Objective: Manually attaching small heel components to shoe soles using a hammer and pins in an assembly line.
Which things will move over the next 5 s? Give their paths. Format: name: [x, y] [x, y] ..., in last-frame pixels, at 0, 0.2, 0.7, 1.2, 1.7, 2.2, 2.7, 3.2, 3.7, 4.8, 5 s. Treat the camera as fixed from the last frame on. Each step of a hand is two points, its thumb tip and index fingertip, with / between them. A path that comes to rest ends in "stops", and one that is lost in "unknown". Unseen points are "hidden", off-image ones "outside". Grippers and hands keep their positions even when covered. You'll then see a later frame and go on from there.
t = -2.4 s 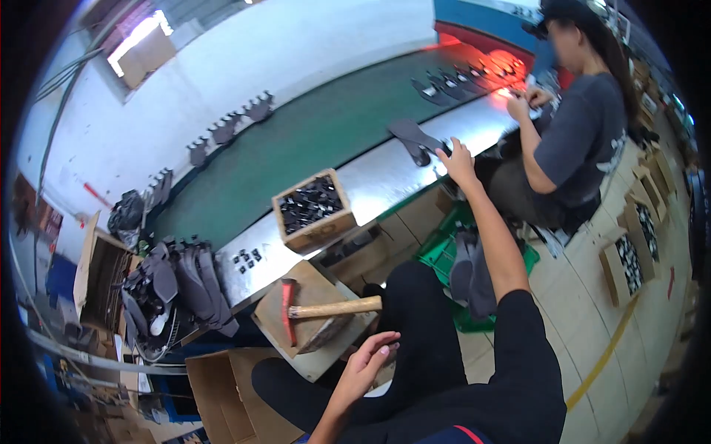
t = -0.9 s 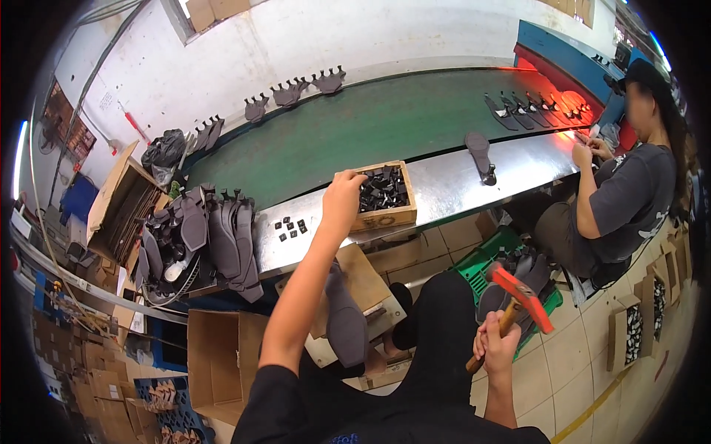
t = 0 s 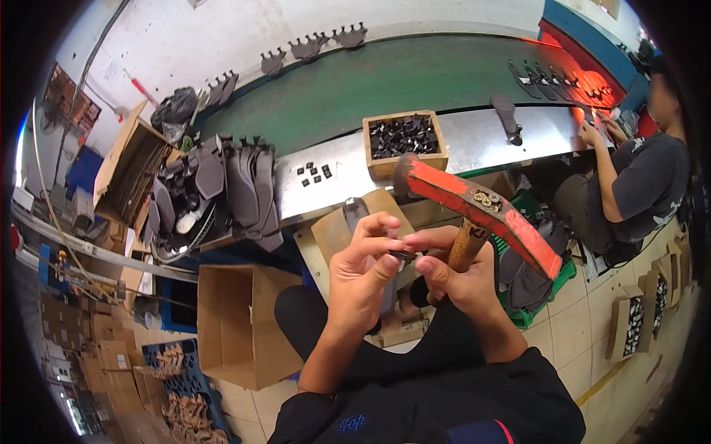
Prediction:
red-headed hammer with wooden handle: [471, 233] [439, 232] [415, 216] [378, 197] [365, 216] [374, 221] [403, 220] [406, 228] [372, 228] [376, 242] [376, 242]
dark gray heeled shoe sole: [361, 228] [361, 228] [361, 228] [363, 270] [365, 278] [365, 284] [363, 287] [371, 280] [352, 352] outside outside
small black heel tip with pin: [404, 255] [379, 262] [384, 254] [363, 219] [363, 220] [362, 220] [362, 221] [364, 221] [378, 297] [395, 412] [397, 410]
left hand: [393, 261]/[397, 244] [380, 275]/[371, 255] [367, 234]/[337, 199] [371, 226]/[362, 222] [368, 231]/[362, 220] [370, 229]/[368, 218] [373, 242]/[347, 205] [371, 242]/[338, 199] [384, 312]/[389, 299] [377, 427]/[394, 420] [378, 425]/[390, 417]
right hand: [419, 259]/[411, 234] [394, 269]/[389, 251] [390, 253]/[388, 245] [368, 215]/[365, 207] [368, 222]/[364, 212] [392, 242]/[381, 205] [406, 259]/[401, 226] [389, 259]/[386, 220] [393, 247]/[381, 221] [391, 419]/[392, 394] [394, 415]/[394, 392]

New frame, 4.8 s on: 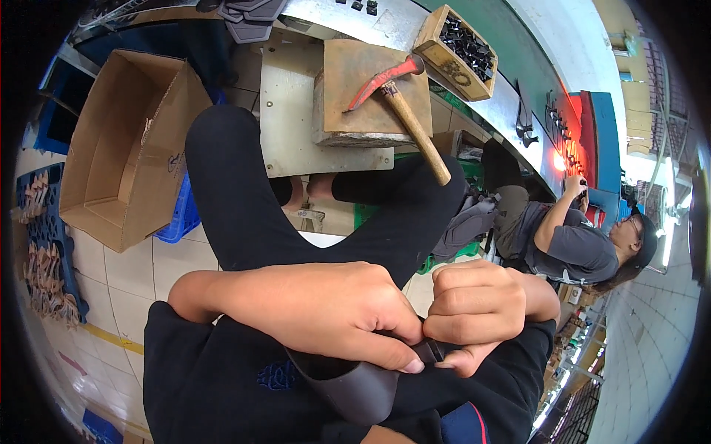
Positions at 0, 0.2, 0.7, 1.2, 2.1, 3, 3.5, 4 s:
red-headed hammer with wooden handle: [398, 102] [398, 102] [398, 102] [398, 102] [398, 102] [398, 102] [408, 125] [495, 224]
dark gray heeled shoe sole: [361, 388] [363, 386] [389, 328] [425, 295] hidden hidden hidden hidden
dark gray heeled shoe sole: [524, 115] [524, 115] [524, 115] [524, 115] [524, 115] [521, 80] [346, 151] [381, 81]
small black heel tip with pin: [433, 351] [435, 348] [425, 249] [448, 222] hidden hidden hidden hidden
left hand: [403, 371]/[405, 357] [405, 369]/[399, 353] [409, 286]/[398, 287] [443, 237]/[436, 224] unknown
right hand: [441, 362]/[428, 323] [442, 356]/[429, 321] [443, 259]/[432, 222] [426, 343]/[391, 300] [530, 143]/[528, 140] [526, 120]/[534, 106] [410, 169]/[425, 162] [480, 216]/[472, 236]

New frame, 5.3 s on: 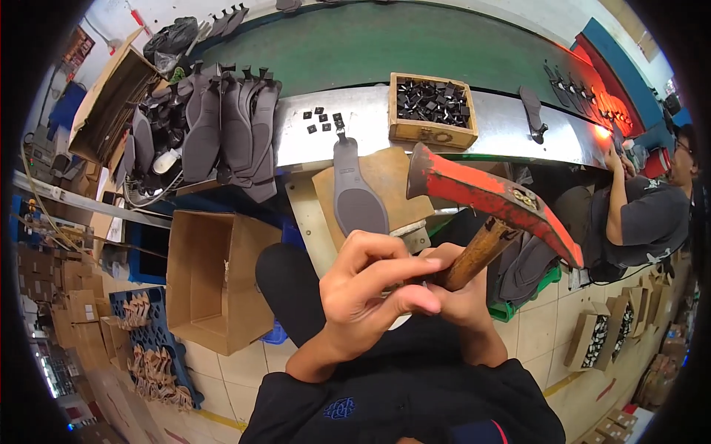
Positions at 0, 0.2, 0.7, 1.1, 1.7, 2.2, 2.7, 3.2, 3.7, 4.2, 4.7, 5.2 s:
red-headed hammer with wooden handle: [494, 231] [492, 225] [492, 203] [469, 190] [382, 151] [384, 149] [364, 178] [416, 156] [391, 185] [397, 190] [444, 156] [388, 201]
dark gray heeled shoe sole: [353, 191] [353, 191] [353, 191] [361, 206] [392, 239] [396, 240] [394, 243] [391, 242] [394, 245] [395, 243] [396, 250] [398, 363]
small black heel tip with pin: hidden [421, 272] [429, 232] [423, 217] [373, 176] [375, 174] [374, 175] [372, 177] [372, 179] [372, 180] [377, 193] [400, 307]
left hand: [428, 292]/[423, 261] [414, 280]/[405, 258] [370, 174]/[354, 160] [360, 143]/[349, 136] [377, 188]/[370, 174] [377, 188]/[372, 175] [379, 186]/[369, 174] [378, 187]/[375, 173] [378, 189]/[378, 178] [382, 206]/[340, 145] [381, 209]/[377, 188] [404, 328]/[423, 329]
right hand: [415, 291]/[415, 268] [412, 287]/[408, 264] [433, 243]/[433, 227] [429, 225]/[426, 213] [382, 175]/[383, 166] [378, 173]/[379, 163] [386, 185]/[381, 175] [422, 211]/[423, 161] [412, 227]/[409, 180] [415, 230]/[413, 187] [449, 206]/[454, 158] [410, 270]/[386, 249]

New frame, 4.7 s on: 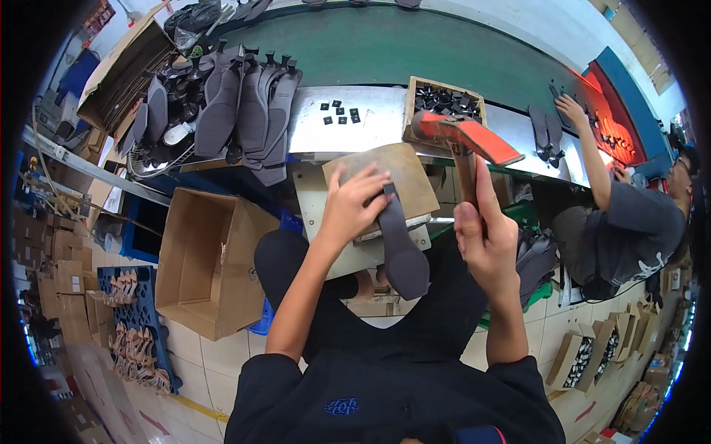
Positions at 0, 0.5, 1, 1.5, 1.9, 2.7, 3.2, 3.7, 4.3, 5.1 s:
red-headed hammer with wooden handle: [463, 158] [399, 197] [399, 197] [399, 197] [399, 197] [399, 197] [399, 197] [393, 197] [518, 265] [533, 218]
dark gray heeled shoe sole: [401, 246] [401, 354] [420, 377] [421, 383] [434, 325] hidden hidden hidden hidden hidden
dark gray heeled shoe sole: [554, 135] [554, 135] [554, 135] [554, 135] [554, 135] [554, 135] [539, 86] [368, 258] [376, 218] [376, 218]
small black heel tip with pin: [389, 189] [409, 296] [430, 319] [434, 320] [464, 268] hidden hidden hidden hidden hidden
left hand: [391, 204]/[389, 184] [413, 316]/[428, 321] [431, 335]/[442, 353] [433, 338]/[446, 359] [432, 321]/[446, 296] [208, 97]/[204, 83] [365, 112]/[375, 40] [365, 198]/[363, 179] [439, 115]/[437, 104] [452, 120]/[450, 121]
right hand: [463, 205]/[473, 161] [421, 261]/[398, 241] [455, 312]/[409, 326] [468, 306]/[409, 314] [477, 267]/[446, 268] [547, 163]/[562, 160] [544, 114]/[544, 104] [419, 227]/[435, 187] [502, 263]/[499, 278] [511, 211]/[502, 200]

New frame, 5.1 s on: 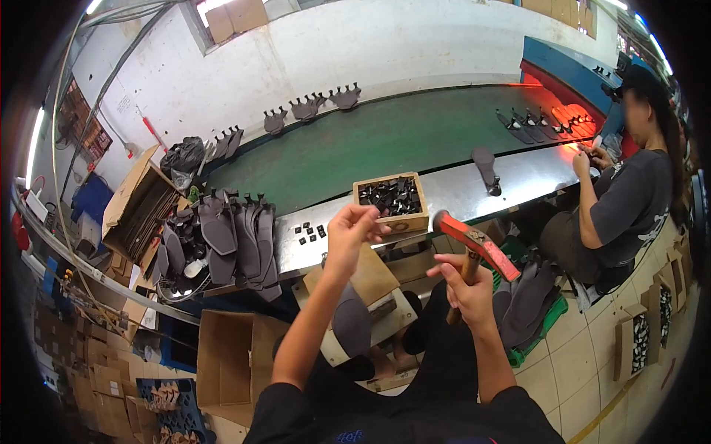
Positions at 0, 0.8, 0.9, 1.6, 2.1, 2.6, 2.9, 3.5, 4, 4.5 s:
red-headed hammer with wooden handle: [472, 261] [410, 275] [411, 268] [355, 241] [343, 262] [356, 258] [349, 267] [342, 274] [362, 252] [366, 283]
dark gray heeled shoe sole: [349, 316] [349, 316] [349, 316] [369, 315] [374, 319] [372, 318] [372, 318] [375, 318] [375, 324] [387, 403]
small black heel tip with pin: hidden [367, 303] [369, 304] [342, 265] [343, 266] [345, 268] [346, 269] [348, 273] [349, 276] [356, 352]
left hand: [374, 213]/[376, 214] [348, 300]/[323, 278] [337, 282]/[318, 266] [351, 271]/[343, 265] [352, 276]/[343, 267] [350, 273]/[348, 266] [349, 273]/[347, 266] [357, 286]/[309, 250] [351, 287]/[346, 271] [356, 365]/[374, 366]
right hand: [447, 265]/[438, 258] [372, 306]/[375, 298] [374, 304]/[380, 299] [347, 263]/[345, 257] [349, 272]/[345, 264] [364, 279]/[356, 253] [359, 288]/[353, 259] [355, 288]/[347, 263] [367, 271]/[362, 254] [361, 322]/[346, 308]

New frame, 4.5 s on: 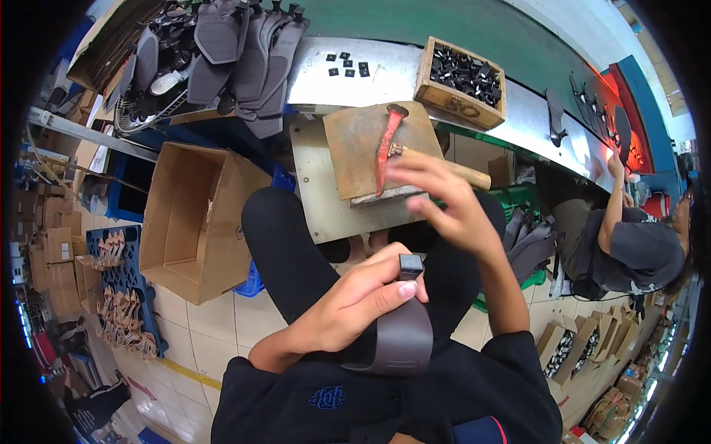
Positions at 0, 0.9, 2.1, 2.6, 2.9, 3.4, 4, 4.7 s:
red-headed hammer with wooden handle: [409, 155] [409, 155] [409, 155] [409, 155] [409, 155] [409, 155] [407, 159] [540, 235]
dark gray heeled shoe sole: [402, 331] [429, 367] [441, 327] [149, 73] hidden hidden hidden hidden
dark gray heeled shoe sole: hidden [567, 130] [567, 130] [567, 130] [567, 130] [575, 119] [389, 215] [383, 197]
small black heel tip with pin: [410, 263] [448, 303] hidden hidden hidden hidden hidden hidden
left hand: [415, 289]/[425, 289] [440, 325]/[449, 347] [431, 317]/[437, 281] [147, 66]/[153, 50] [140, 39]/[137, 36] [158, 31]/[150, 17] [410, 166]/[383, 117] [446, 74]/[448, 67]
right hand: [414, 214]/[395, 184] [491, 284]/[428, 314] [483, 272]/[478, 260] [518, 220]/[518, 197] [535, 196]/[535, 183] [582, 135]/[587, 135] [425, 191]/[441, 148] [517, 240]/[503, 248]

